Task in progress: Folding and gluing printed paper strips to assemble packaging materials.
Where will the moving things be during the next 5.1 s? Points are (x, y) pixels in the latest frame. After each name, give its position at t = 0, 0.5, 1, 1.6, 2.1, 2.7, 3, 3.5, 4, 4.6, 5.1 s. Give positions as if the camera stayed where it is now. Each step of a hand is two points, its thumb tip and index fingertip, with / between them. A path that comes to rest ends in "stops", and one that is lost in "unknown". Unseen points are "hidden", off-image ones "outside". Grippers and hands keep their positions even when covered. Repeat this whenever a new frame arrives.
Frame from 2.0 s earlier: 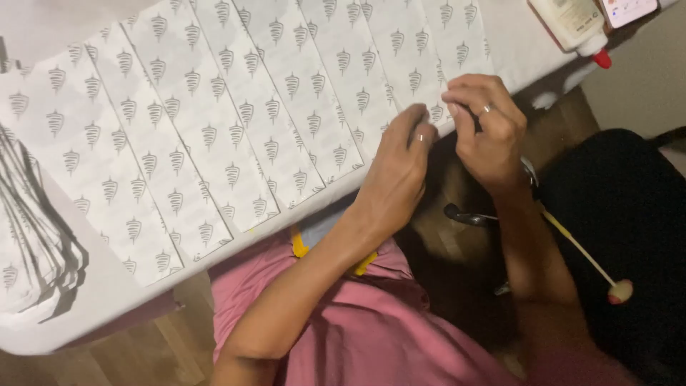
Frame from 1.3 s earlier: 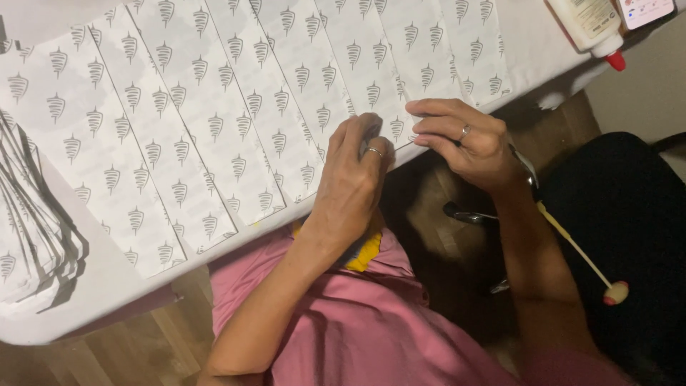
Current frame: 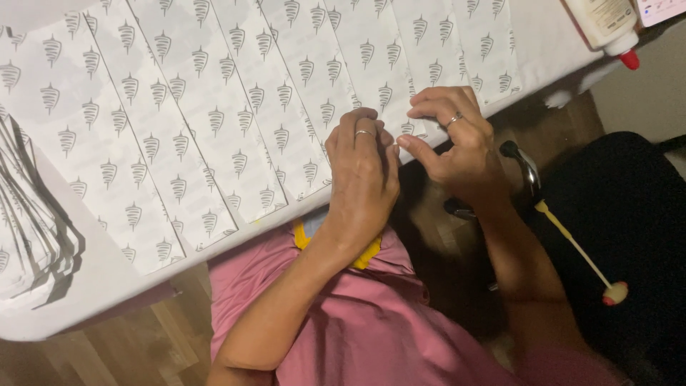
batch of printed white paper sleeves: (268, 107) (263, 107) (261, 103) (258, 102) (262, 100) (261, 101) (264, 100) (253, 95) (257, 91) (265, 95) (264, 95)
left hand: (390, 148)/(386, 139) (395, 147)/(388, 137) (382, 149)/(390, 140) (338, 174)/(340, 169) (346, 170)/(346, 166) (337, 170)/(350, 161) (333, 177)/(351, 154) (342, 172)/(342, 178) (360, 171)/(363, 158) (351, 174)/(349, 173) (350, 172)/(347, 180)
right hand: (397, 131)/(410, 118) (411, 123)/(409, 118) (411, 118)/(408, 115) (373, 158)/(373, 138) (391, 144)/(393, 139) (365, 107)/(390, 57) (365, 101)/(394, 46) (399, 78)/(405, 47) (371, 162)/(370, 158) (380, 162)/(379, 163) (376, 157)/(382, 157)

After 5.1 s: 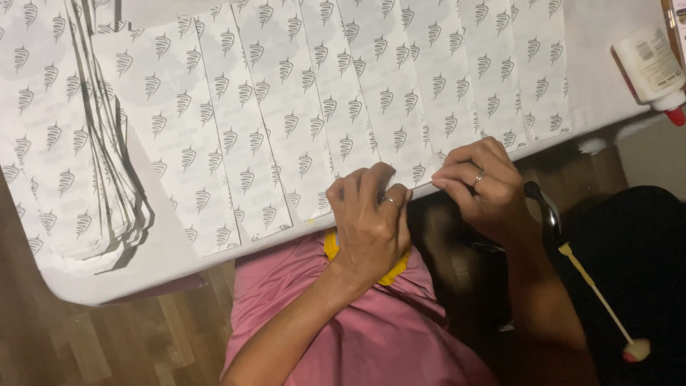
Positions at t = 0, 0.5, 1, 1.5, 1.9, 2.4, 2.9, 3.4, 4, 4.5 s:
left hand: (407, 189)/(401, 196) (405, 188)/(397, 195) (396, 190)/(394, 185) (407, 184)/(396, 180) (398, 184)/(399, 182) (354, 204)/(354, 199) (358, 206)/(350, 204) (357, 208)/(349, 204) (358, 212)/(351, 207) (358, 208)/(352, 214)
right hand: (432, 179)/(436, 179) (430, 174)/(438, 178) (428, 177)/(423, 175) (431, 177)/(425, 169) (433, 171)/(423, 169) (380, 190)/(376, 182) (380, 191)/(377, 185) (382, 193)/(379, 192) (379, 198)/(379, 198) (378, 194)/(386, 198)

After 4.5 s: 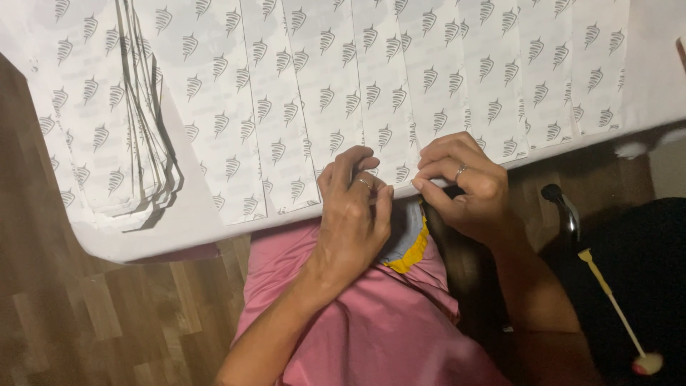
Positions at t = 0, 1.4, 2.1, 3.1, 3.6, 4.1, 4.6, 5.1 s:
batch of printed white paper sleeves: (383, 89) (381, 83) (370, 78) (369, 86) (371, 87) (364, 81) (362, 80) (349, 81)
left hand: (388, 188)/(381, 194) (381, 193)/(391, 181) (331, 195)/(321, 190) (330, 195)/(326, 198) (330, 194)/(323, 185) (340, 188)/(327, 180) (322, 205)/(328, 195) (275, 211)/(267, 203)
right hand: (411, 175)/(419, 180) (415, 166)/(409, 166) (356, 188)/(356, 179) (356, 189)/(361, 192) (342, 183)/(352, 179) (359, 176)/(358, 178) (364, 180)/(357, 181) (300, 207)/(299, 196)

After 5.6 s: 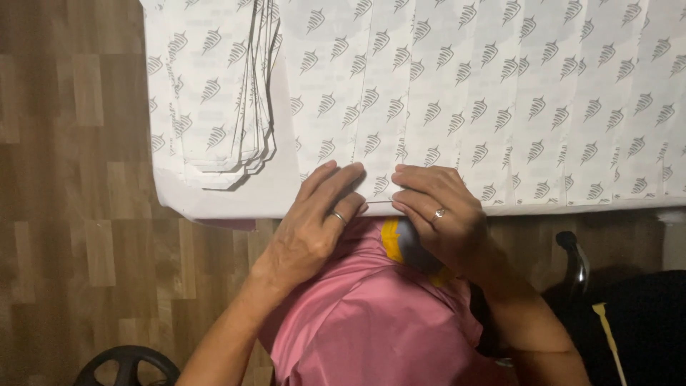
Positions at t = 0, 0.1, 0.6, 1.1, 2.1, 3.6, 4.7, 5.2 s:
batch of printed white paper sleeves: (482, 91) (481, 91) (483, 89) (487, 88) (485, 94) (444, 95) (500, 97) (483, 103)
left hand: (365, 206)/(359, 197) (367, 209)/(360, 202) (366, 202)/(355, 208) (363, 200)/(356, 200) (360, 202)/(361, 194) (306, 203)/(298, 205) (309, 199)/(294, 182) (292, 201)/(302, 185)
right hand: (393, 200)/(394, 198) (393, 201)/(393, 202) (394, 200)/(399, 206) (382, 198)/(390, 195) (395, 192)/(393, 190) (336, 198)/(342, 206) (348, 194)/(343, 195) (378, 196)/(353, 192)

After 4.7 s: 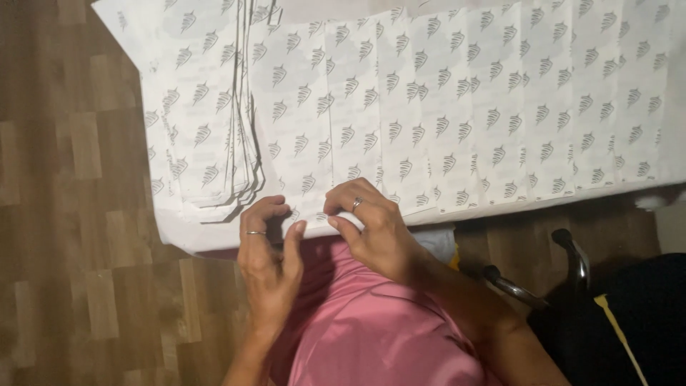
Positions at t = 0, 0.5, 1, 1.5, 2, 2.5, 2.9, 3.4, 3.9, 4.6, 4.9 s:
batch of printed white paper sleeves: (456, 113) (447, 119) (432, 112) (450, 109) (453, 105) (437, 121) (424, 119) (428, 88) (454, 83) stops
grey cloth with yellow trim: (434, 244) (434, 244) (434, 244) (434, 244) (434, 244) (434, 244) (434, 244) (434, 244) (434, 244) (423, 253) (433, 257)
left hand: (297, 221)/(282, 208) (282, 225)/(289, 209) (340, 193)/(306, 177) (357, 177)/(314, 155) (406, 189)/(353, 144) (339, 152)/(310, 129) (398, 148)/(342, 110) (444, 126)/(396, 89) (462, 295)/(465, 274) (412, 249)/(405, 253) (427, 261)/(416, 269)
right hand: (332, 213)/(327, 214) (359, 211)/(336, 210) (614, 108)/(669, 86) (605, 95)/(670, 74) (549, 119)/(586, 74) (558, 125)/(577, 88) (491, 133)/(519, 82) (444, 115)/(486, 23) (486, 268)/(474, 255) (416, 261)/(423, 253) (447, 262)/(447, 263)

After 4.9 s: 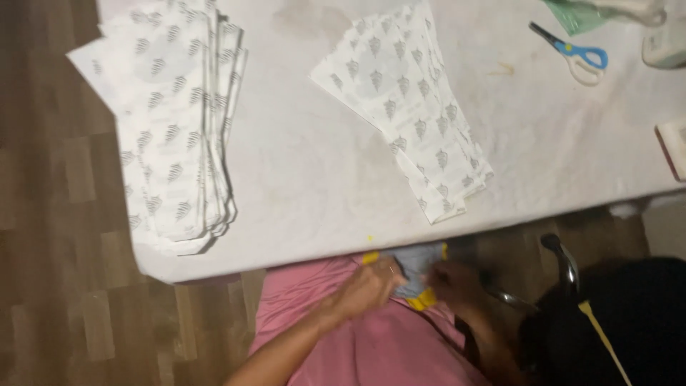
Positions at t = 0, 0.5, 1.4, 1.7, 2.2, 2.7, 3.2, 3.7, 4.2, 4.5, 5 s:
batch of printed white paper sleeves: (413, 107) (404, 110) (380, 138) (395, 132) (395, 131) (422, 166) (415, 165) (415, 169) (413, 168) (416, 170) (409, 213)
left hand: (404, 278)/(394, 286) (407, 167)/(370, 136) (384, 143)/(362, 165) (376, 139)/(340, 112) (377, 140)/(331, 112) (371, 178)/(327, 126) (370, 172)/(337, 136) (370, 173)/(340, 138) (370, 172)/(340, 139) (363, 173)/(349, 150) (312, 209)/(287, 185)
right hand: (429, 276)/(430, 276) (429, 123)/(457, 104) (461, 135)/(465, 130) (477, 140)/(478, 131) (469, 154)/(517, 126) (546, 154)/(552, 142) (564, 154)/(542, 129) (528, 162)/(527, 163) (564, 161)/(552, 138) (502, 180)/(522, 156) (520, 223)/(548, 214)

